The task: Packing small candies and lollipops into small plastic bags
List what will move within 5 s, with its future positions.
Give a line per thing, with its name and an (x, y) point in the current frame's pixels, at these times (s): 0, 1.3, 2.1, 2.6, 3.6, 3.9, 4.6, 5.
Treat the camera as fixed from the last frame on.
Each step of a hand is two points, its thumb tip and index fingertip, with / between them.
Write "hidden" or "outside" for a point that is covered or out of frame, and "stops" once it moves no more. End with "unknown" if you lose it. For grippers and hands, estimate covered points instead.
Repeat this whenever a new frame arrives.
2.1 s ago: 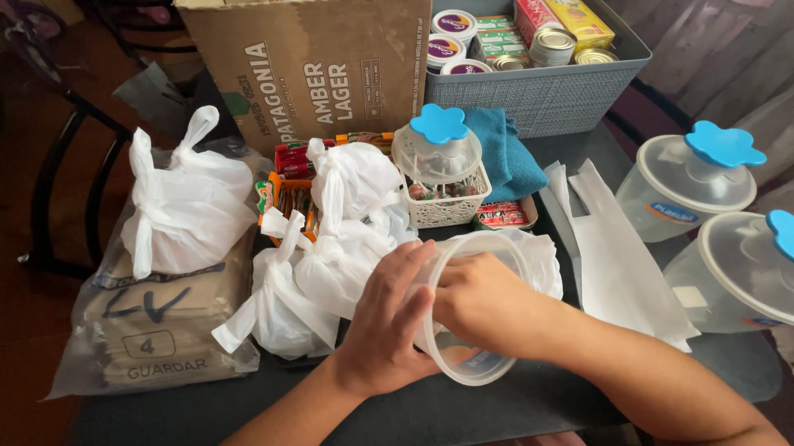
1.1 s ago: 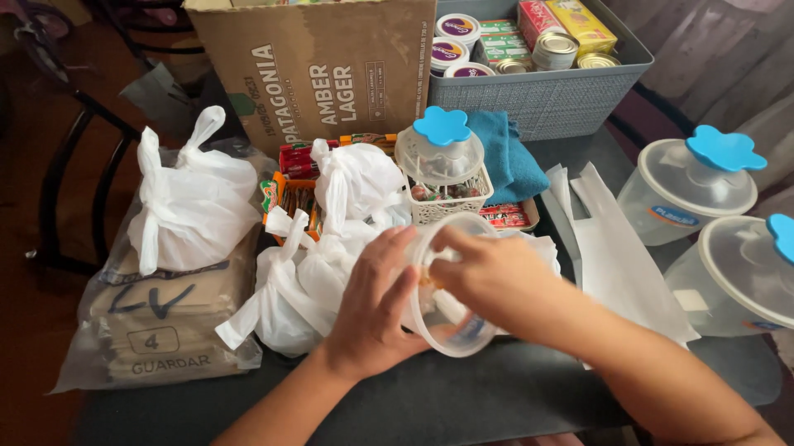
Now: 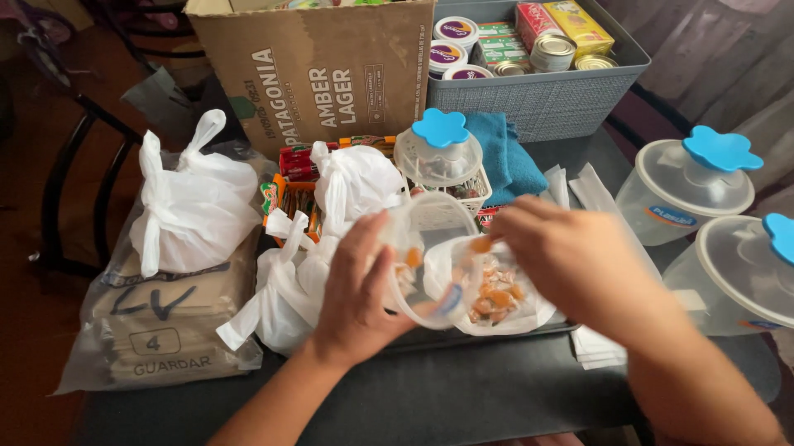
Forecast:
clear plastic jar: (426, 260) (423, 258) (419, 256) (460, 306) (428, 266) (468, 315) (472, 310) (462, 301)
bunch of wrapped orange candies: (479, 247) (501, 259) (499, 264) hidden hidden hidden hidden hidden
left hand: (441, 296)/(389, 250) (436, 294)/(378, 249) (432, 289)/(375, 246) (462, 340)/(416, 297) (444, 308)/(377, 256) (471, 353)/(423, 303) (471, 350)/(435, 306) (464, 337)/(416, 292)
right hand: (510, 240)/(495, 244) (506, 257)/(498, 257) (499, 272)/(491, 256) (427, 333)/(439, 309) (477, 252)/(484, 260) (436, 342)/(432, 324) (423, 340)/(402, 300) (446, 322)/(439, 310)

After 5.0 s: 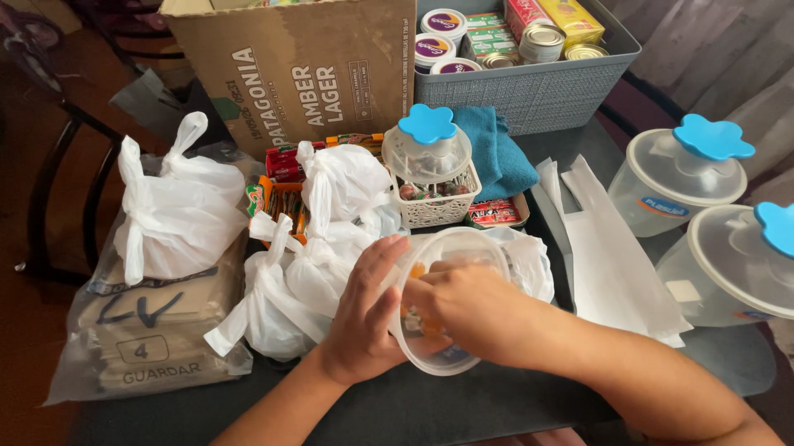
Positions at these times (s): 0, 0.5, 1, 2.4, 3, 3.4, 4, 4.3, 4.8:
clear plastic jar: (447, 301) (408, 269) (448, 301) (417, 279) (450, 304) (453, 310) (412, 273) (462, 317) (404, 261)
left hand: (452, 336)/(396, 294) (428, 296)/(352, 268) (447, 328)/(401, 301) (432, 313)/(371, 280) (453, 339)/(398, 297) (453, 343)/(405, 307) (434, 305)/(356, 276) (464, 358)/(422, 315) (413, 297)/(356, 267)
right hand: (436, 321)/(429, 309) (491, 236)/(486, 218) (418, 330)/(428, 308) (456, 287)/(458, 288) (457, 302)/(451, 297) (437, 312)/(439, 302) (498, 247)/(498, 250) (443, 329)/(427, 302) (491, 254)/(497, 247)

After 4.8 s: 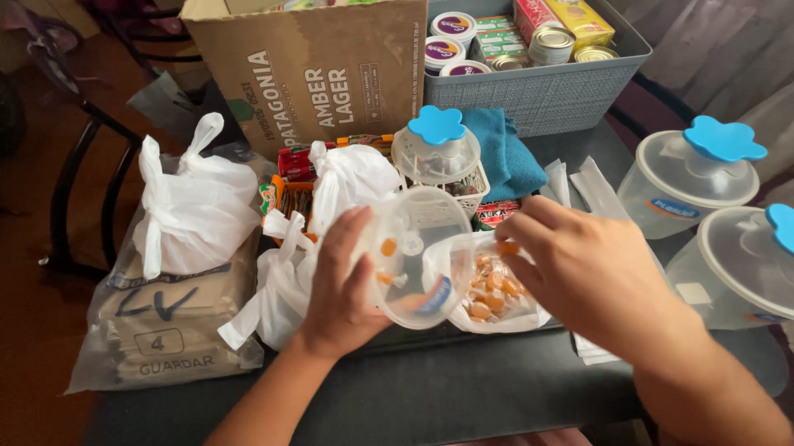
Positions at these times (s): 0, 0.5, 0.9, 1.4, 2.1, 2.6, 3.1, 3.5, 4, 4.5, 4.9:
clear plastic jar: (416, 258) (475, 312) (428, 267) (459, 311) (437, 264) (397, 240) (394, 236) (398, 240) (428, 259) (417, 244) (415, 253)
clear lid with blue flower knob: (437, 144) (437, 144) (437, 144) (437, 144) (437, 144) (437, 144) (437, 144) (437, 144) (437, 144) (436, 143) (425, 204)
bunch of wrapped orange candies: hidden hidden hidden (427, 307) (475, 246) (500, 240) (510, 222) hidden hidden hidden hidden
left hand: (424, 293)/(370, 262) (473, 345)/(443, 311) (438, 298)/(394, 268) (464, 343)/(414, 310) (450, 304)/(379, 247) (422, 275)/(333, 231) (419, 270)/(325, 230) (427, 273)/(329, 232) (450, 314)/(348, 232) (443, 307)/(352, 202) (438, 301)/(365, 204)
right hand: (500, 252)/(507, 245) (463, 325)/(439, 298) (488, 277)/(483, 276) (439, 301)/(440, 295) (492, 253)/(471, 232) (514, 236)/(498, 227) (506, 226)/(493, 213) (524, 208)/(512, 192) (469, 182)/(474, 137) (420, 143)/(425, 107) (423, 210)/(415, 156)

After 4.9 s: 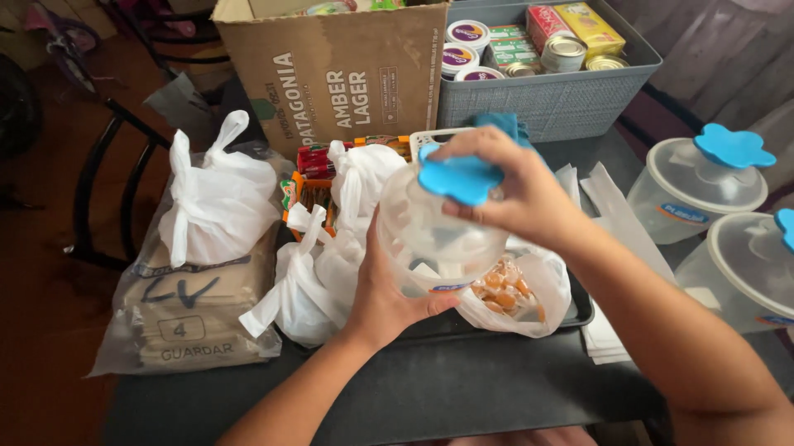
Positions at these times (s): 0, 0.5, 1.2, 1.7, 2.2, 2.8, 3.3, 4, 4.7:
clear plastic jar: (437, 248) (431, 256) (510, 266) outside (702, 122) (644, 129) (633, 133) stops
clear lid with blue flower knob: (449, 201) (441, 223) (518, 231) outside (724, 88) (661, 95) (653, 98) stops
small white plastic bag with orange candies: (511, 290) (511, 290) (511, 290) (511, 290) (511, 290) (511, 290) (511, 290) (517, 270) (502, 271)
left hand: (455, 298)/(385, 202) (453, 297)/(352, 204) (463, 341)/(401, 231) (460, 317)/(440, 269) (444, 323)/(446, 297) (461, 288)/(462, 277) (450, 276)/(472, 268) (438, 277)/(424, 312) (495, 238)/(477, 232)
right hand: (444, 208)/(437, 157) (442, 244)/(425, 188) (531, 310)/(544, 183) outside (704, 140)/(743, 87) (680, 132)/(682, 88) unknown

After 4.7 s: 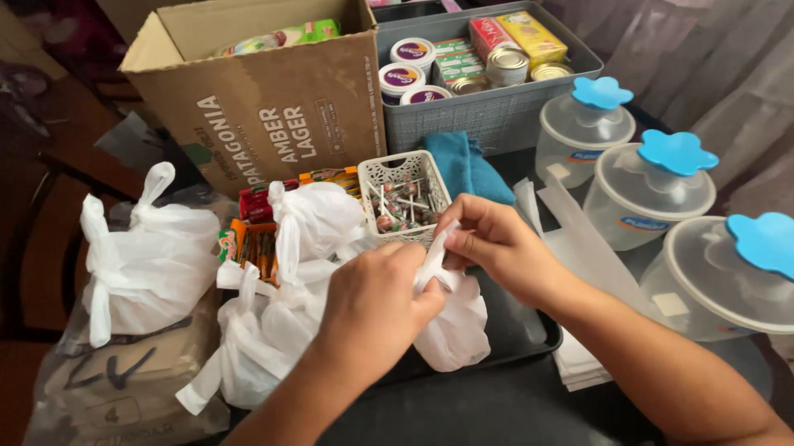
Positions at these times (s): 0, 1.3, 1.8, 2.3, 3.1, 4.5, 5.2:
small white plastic bag with orange candies: (449, 316) (424, 316) (449, 315) (314, 314) (138, 313) hidden (138, 334)
empty white plastic bag: (589, 260) (589, 260) (589, 260) (589, 260) (589, 260) (588, 282) (513, 262)
left hand: (437, 283)/(418, 278) (369, 312)/(356, 305) (423, 319)/(426, 302) (231, 276)/(281, 249) (61, 309)/(127, 278) (389, 361)/(414, 302) (466, 313)/(444, 242)
right hand: (443, 236)/(443, 241) (517, 266)/(510, 283) (508, 285)/(472, 253) (525, 271)/(486, 235) (517, 281)/(477, 239) (581, 355)/(582, 355) (576, 175)/(533, 186)

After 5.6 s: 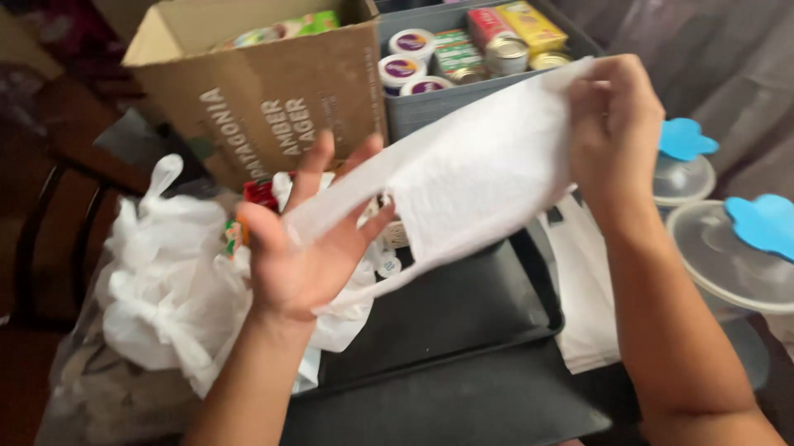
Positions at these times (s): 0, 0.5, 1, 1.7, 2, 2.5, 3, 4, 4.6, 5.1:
empty white plastic bag: (478, 173) (454, 192) (416, 308) (440, 277) (444, 272) (449, 267) (475, 262) (431, 256) (444, 274) (436, 295)
left hand: (260, 209)/(330, 145) (390, 215)/(387, 188) (414, 301)/(427, 222) (417, 253)/(408, 247) (423, 246)/(417, 239) (425, 256)/(409, 250) (426, 290)/(393, 278) (343, 191)/(370, 196) (381, 294)/(393, 284) (414, 346)/(392, 329)
right hand: (584, 85)/(584, 88) (525, 139)/(531, 114) (442, 256)/(407, 151) (455, 224)/(463, 211) (454, 230)/(464, 219) (457, 227)/(461, 219) (495, 132)/(483, 164) (461, 234)/(438, 235) (525, 235)/(535, 255) (469, 323)/(489, 314)

